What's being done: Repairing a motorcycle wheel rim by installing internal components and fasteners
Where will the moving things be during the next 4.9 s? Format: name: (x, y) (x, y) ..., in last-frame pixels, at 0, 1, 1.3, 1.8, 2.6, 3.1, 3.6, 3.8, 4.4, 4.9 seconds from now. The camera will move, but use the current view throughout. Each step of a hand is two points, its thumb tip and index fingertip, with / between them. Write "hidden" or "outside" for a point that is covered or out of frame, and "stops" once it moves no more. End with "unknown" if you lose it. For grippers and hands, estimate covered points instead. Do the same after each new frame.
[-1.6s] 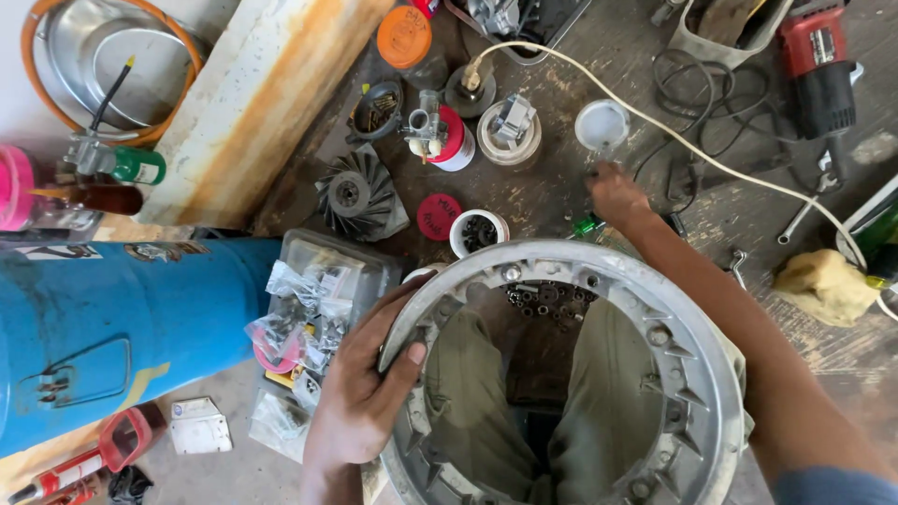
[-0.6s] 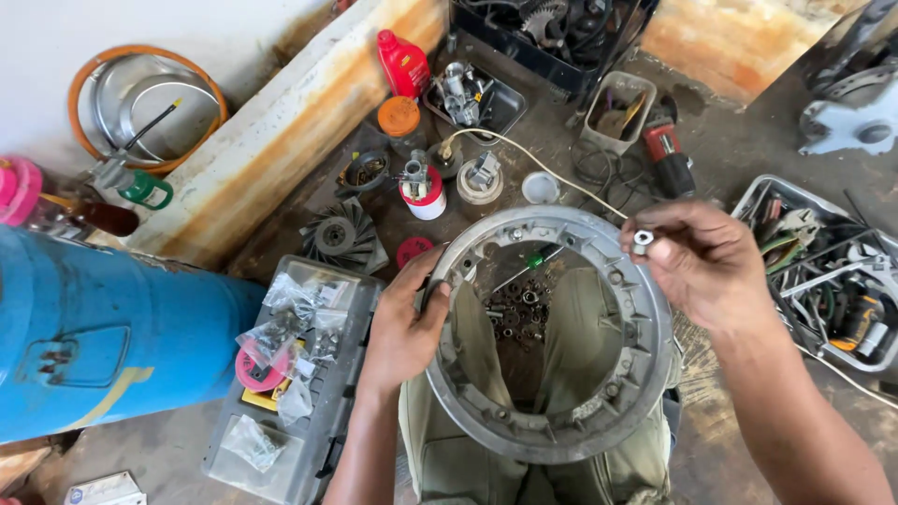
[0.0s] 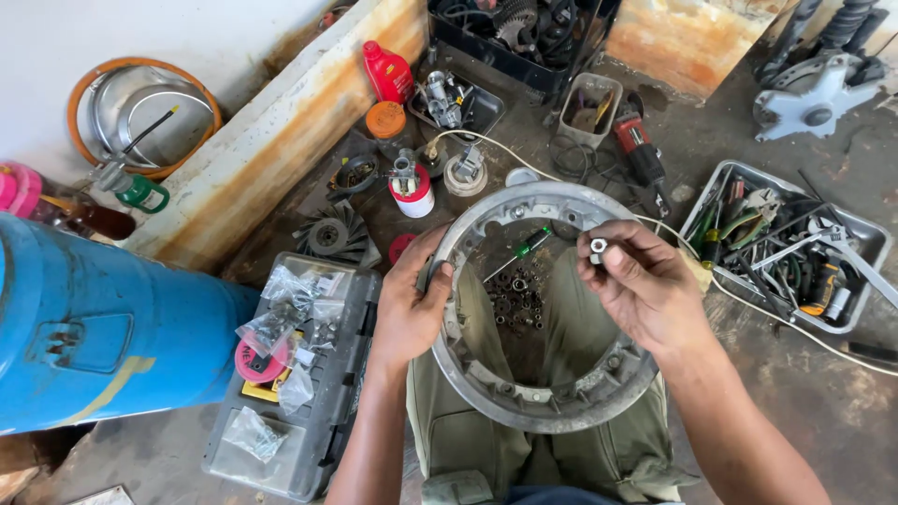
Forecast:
grey metal wheel rim: (547, 306) (598, 266) (593, 274) stops
small silver nut: (598, 248) (499, 306) (438, 377) (336, 417) hidden hidden hidden hidden hidden hidden
clear plastic bag of fasteners: (296, 389) (296, 389) (296, 389) (296, 389) (267, 401) (301, 395) (306, 391) (307, 388) stops
left hand: (444, 260)/(452, 224) (442, 294)/(421, 251) (376, 363)/(369, 341) (321, 393)/(298, 396) (210, 428)/(218, 407) (244, 420)/(248, 391) (261, 419)/(263, 386) (259, 424)/(264, 394) (249, 429)/(254, 385) (259, 418)/(265, 386)
right hand: (610, 249)/(594, 230) (507, 314)/(499, 294) (447, 391)/(431, 364) (350, 426)/(330, 413) (353, 385)/(333, 389) (325, 405)/(319, 383) (309, 401)/(305, 390) (322, 392)/(319, 382) (332, 392)/(327, 381) (330, 391)/(324, 381)

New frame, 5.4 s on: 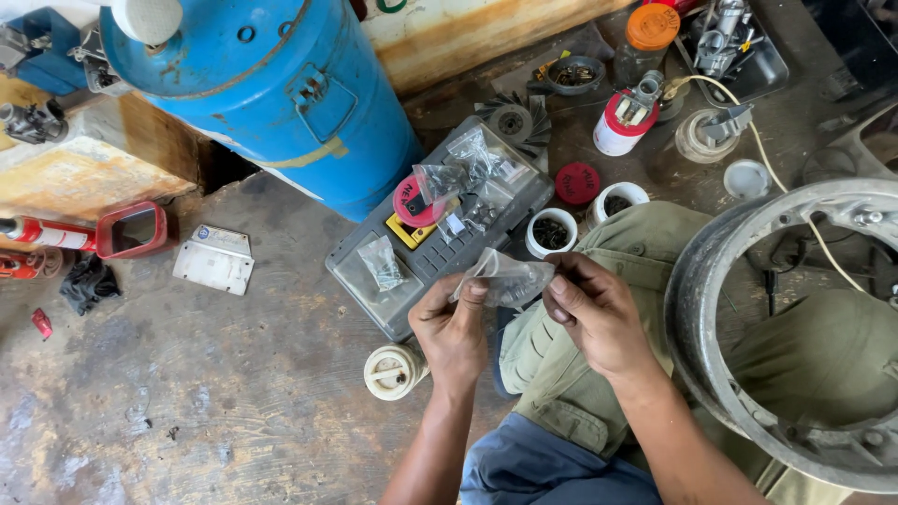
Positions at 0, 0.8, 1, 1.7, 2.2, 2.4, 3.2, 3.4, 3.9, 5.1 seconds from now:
clear plastic bag of fasteners: (505, 281) (521, 277) (534, 284) (532, 279) (535, 281) (534, 283) (526, 289) (527, 290) (529, 294) (541, 300)
left hand: (486, 281)/(485, 281) (480, 282)/(491, 276) (526, 306)/(507, 290) (513, 296)/(493, 302) (508, 296)/(494, 299) (502, 295)/(492, 295) (498, 304)/(506, 287) (504, 304)/(509, 286) (509, 307)/(510, 304) (522, 307)/(518, 319)
right hand: (553, 277)/(541, 264) (564, 276)/(552, 262) (577, 269)/(563, 257) (584, 258)/(564, 253) (580, 259)/(562, 256) (577, 263)/(560, 256) (570, 276)/(554, 269) stops

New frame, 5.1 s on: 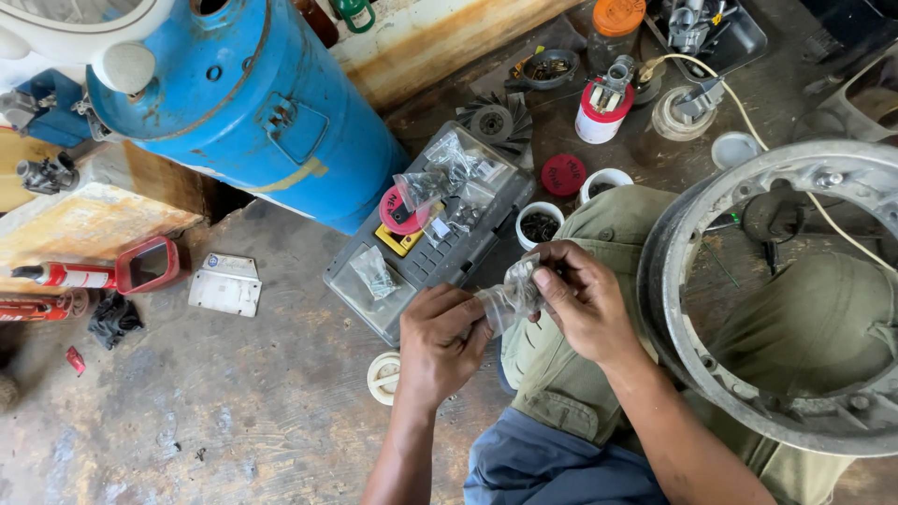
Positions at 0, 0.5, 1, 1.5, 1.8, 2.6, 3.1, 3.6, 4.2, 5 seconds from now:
clear plastic bag of fasteners: (511, 297) (519, 287) (559, 323) (547, 367) (536, 364) (540, 367) stops
silver bolt stacked with washers: hidden hidden (490, 308) (505, 316) (507, 315) (522, 312) (524, 312) (527, 307) stops
left hand: (493, 306)/(490, 317) (474, 308)/(486, 297) (474, 316)/(479, 297) (496, 323)/(495, 297) (500, 320)/(497, 296) (513, 328)/(510, 293) (511, 322)/(511, 293) (511, 321)/(511, 288) (514, 319)/(512, 288) (523, 318)/(511, 282)
right hand: (540, 276)/(529, 262) (570, 259)/(549, 257) (598, 270)/(576, 269) (539, 331)/(532, 304) (519, 345)/(522, 311) (541, 333)/(537, 306) (545, 332)/(540, 306) (552, 321)/(539, 301) (556, 317)/(540, 298) (558, 312)/(538, 294)

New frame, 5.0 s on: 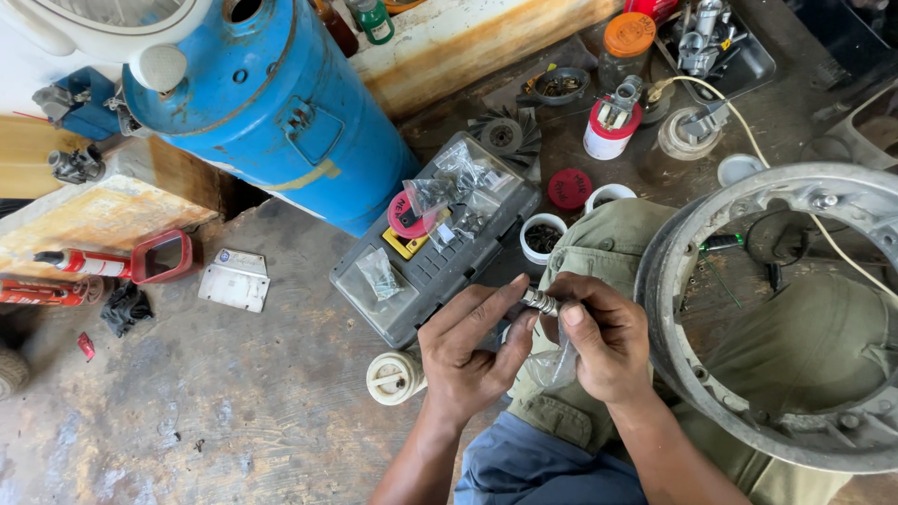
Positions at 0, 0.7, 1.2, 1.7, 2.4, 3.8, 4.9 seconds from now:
clear plastic bag of fasteners: (551, 363) (551, 364) (551, 364) (551, 362) (559, 343) (520, 300) (478, 296)
silver bolt stacked with washers: (542, 302) (541, 303) (540, 305) (536, 301) (542, 299) (491, 295) (439, 280)
left hand: (534, 316)/(523, 280) (532, 320)/(524, 286) (534, 322)/(525, 290) (531, 313)/(522, 284) (554, 313)/(540, 301) (493, 301)/(487, 296) (445, 292)/(444, 283)
right hand: (568, 313)/(549, 295) (569, 311)/(548, 293) (568, 314)/(551, 292) (563, 316)/(550, 305) (544, 282)/(541, 297) (525, 295)/(524, 275) (539, 274)/(522, 266)

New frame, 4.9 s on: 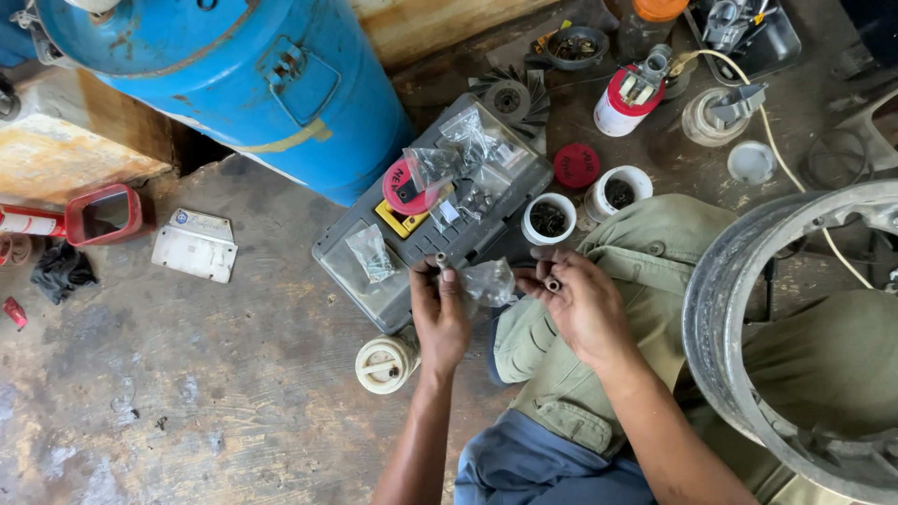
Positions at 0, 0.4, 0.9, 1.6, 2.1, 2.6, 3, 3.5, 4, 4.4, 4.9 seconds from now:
small silver nut: (553, 285) (551, 284) hidden hidden hidden hidden (439, 234) hidden hidden hidden hidden
clear plastic bag of fasteners: (487, 282) (481, 289) (456, 273) (422, 254) (422, 254) (414, 257) (414, 257) (414, 257) (414, 257) (414, 257) (422, 257)
silver bolt stacked with washers: (442, 261) (432, 262) (423, 257) hidden hidden hidden (368, 261) hidden hidden hidden hidden
left hand: (449, 274)/(448, 264) (443, 275)/(444, 268) (427, 262)/(420, 260) (405, 237)/(393, 235) (403, 243)/(389, 236) (394, 245)/(385, 238) (374, 262)/(361, 253) (382, 269)/(384, 267) (398, 260)/(396, 260) (394, 261)/(394, 261) (406, 265)/(403, 261)
right hand: (558, 262)/(540, 252) (570, 259)/(538, 243) (500, 250)/(497, 231) (441, 242)/(438, 234) (446, 239)/(440, 231) (445, 241)/(443, 237) (441, 240)/(441, 229) (441, 235)/(445, 227) (433, 240)/(440, 231) (445, 222)/(443, 226) (441, 254)/(430, 235)

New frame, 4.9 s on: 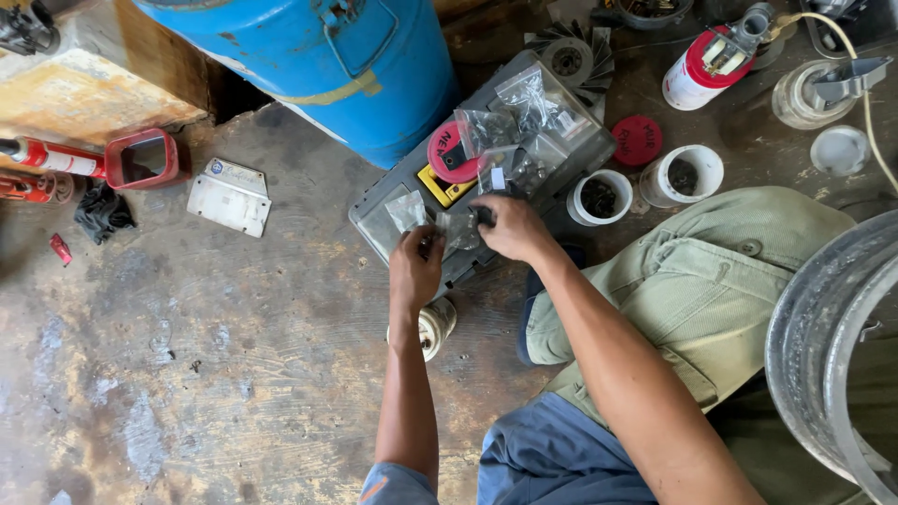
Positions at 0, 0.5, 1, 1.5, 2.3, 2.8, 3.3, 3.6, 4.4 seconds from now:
clear plastic bag of fasteners: (459, 230) (461, 231) (463, 239) (465, 234) (466, 233) (462, 235) (463, 237) (463, 239) (470, 206)
left hand: (442, 237)/(438, 233) (440, 244)/(447, 233) (448, 245)/(452, 232) (435, 247)/(443, 228) (442, 236)/(450, 225) (438, 247)/(445, 238) (457, 241)/(452, 230) (464, 239)/(453, 230) (433, 248)/(425, 239)
right hand: (478, 229)/(468, 208) (481, 224)/(478, 214) (462, 228)/(467, 226) (480, 220)/(476, 210) (481, 233)/(473, 217) (493, 233)/(489, 217) (486, 237)/(485, 229) (481, 237)/(485, 233) (488, 213)/(491, 212)

